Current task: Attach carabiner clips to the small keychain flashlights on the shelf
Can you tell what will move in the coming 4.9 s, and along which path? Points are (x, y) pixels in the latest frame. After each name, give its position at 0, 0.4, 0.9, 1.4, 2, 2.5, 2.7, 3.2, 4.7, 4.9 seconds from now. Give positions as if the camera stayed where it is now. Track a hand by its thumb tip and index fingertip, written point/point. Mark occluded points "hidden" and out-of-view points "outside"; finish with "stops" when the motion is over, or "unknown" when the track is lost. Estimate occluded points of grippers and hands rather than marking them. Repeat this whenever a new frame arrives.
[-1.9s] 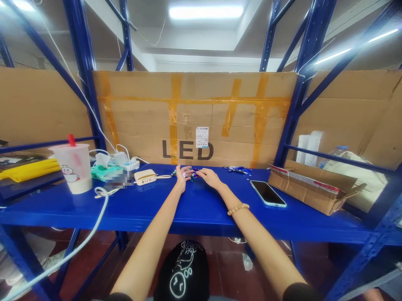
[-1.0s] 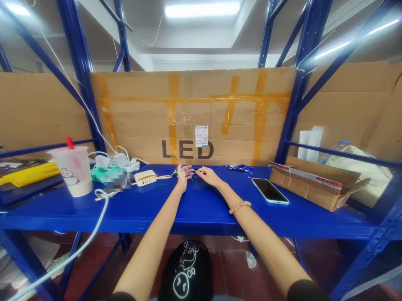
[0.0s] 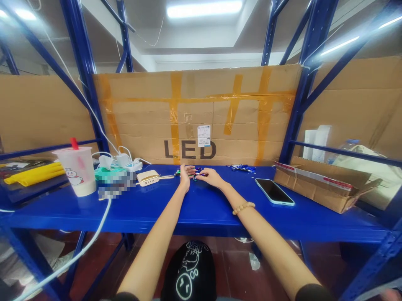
left hand: (183, 163)/(195, 167) (184, 163)/(195, 167) (184, 163)/(195, 167) (193, 169)/(196, 169) (186, 168)/(189, 169) (179, 171)/(183, 169) (180, 170)/(184, 170) (181, 170)/(186, 170) (196, 167)/(199, 171) (204, 167)/(203, 174)
right hand: (195, 176)/(197, 176) (197, 174)/(197, 175) (198, 171)/(198, 177) (200, 174)/(196, 172) (201, 177)/(201, 175) (240, 171)/(241, 169) (239, 171)/(241, 170) (236, 174)/(234, 171) (204, 168)/(201, 167) (199, 177)/(197, 172)

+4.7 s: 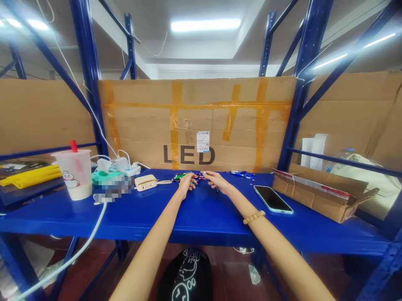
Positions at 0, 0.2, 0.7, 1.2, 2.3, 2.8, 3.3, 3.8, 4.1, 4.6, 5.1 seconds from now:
left hand: (194, 172)/(197, 176) (202, 172)/(201, 179) (203, 173)/(201, 179) (198, 166)/(198, 176) (202, 171)/(200, 176) (189, 165)/(193, 176) (192, 167)/(196, 178) (206, 177)/(199, 183) (202, 174)/(198, 177) (203, 175)/(202, 175) (197, 172)/(193, 168)
right hand: (202, 174)/(200, 172) (197, 182)/(195, 178) (198, 179)/(195, 177) (218, 167)/(197, 171) (199, 174)/(196, 174) (201, 172)/(201, 176) (200, 174)/(203, 180) (199, 184)/(193, 175) (197, 181)/(196, 171) (198, 180)/(196, 171) (199, 173)/(197, 179)

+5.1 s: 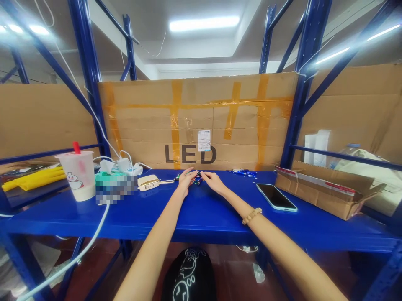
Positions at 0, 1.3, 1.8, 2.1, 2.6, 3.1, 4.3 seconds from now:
left hand: (199, 171)/(195, 167) (186, 169)/(192, 172) stops
right hand: (201, 172)/(199, 178) (197, 183)/(200, 189) (197, 182)/(197, 185) (197, 181)/(196, 185) (197, 184)/(198, 188) (196, 185)/(196, 188) (196, 186)/(199, 191)

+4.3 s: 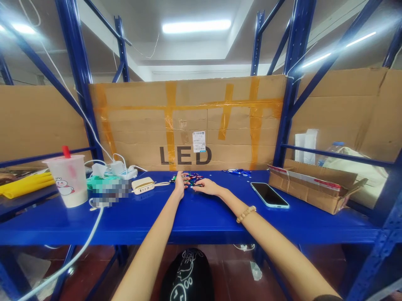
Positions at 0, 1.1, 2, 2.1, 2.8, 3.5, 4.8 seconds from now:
right hand: (192, 188)/(195, 192) (191, 190)/(188, 187) (229, 176)/(239, 173) (230, 175)/(239, 171) (232, 176)/(239, 172) (231, 177)/(235, 176) (230, 178)/(234, 173)

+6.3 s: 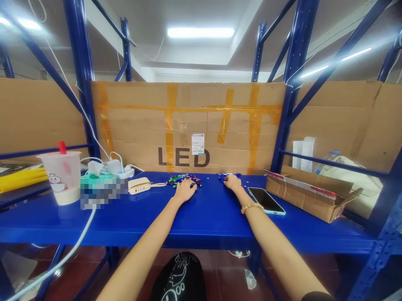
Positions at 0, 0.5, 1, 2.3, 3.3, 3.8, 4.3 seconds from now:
blue keychain flashlight: (224, 178) (200, 170) (196, 178) (195, 181) stops
left hand: (196, 184)/(198, 185) (189, 174)/(194, 175) (178, 170)/(189, 169) (181, 171)/(192, 172) stops
right hand: (225, 181)/(224, 180) (204, 171)/(199, 169) (198, 178)/(194, 180) (193, 183)/(191, 185) stops

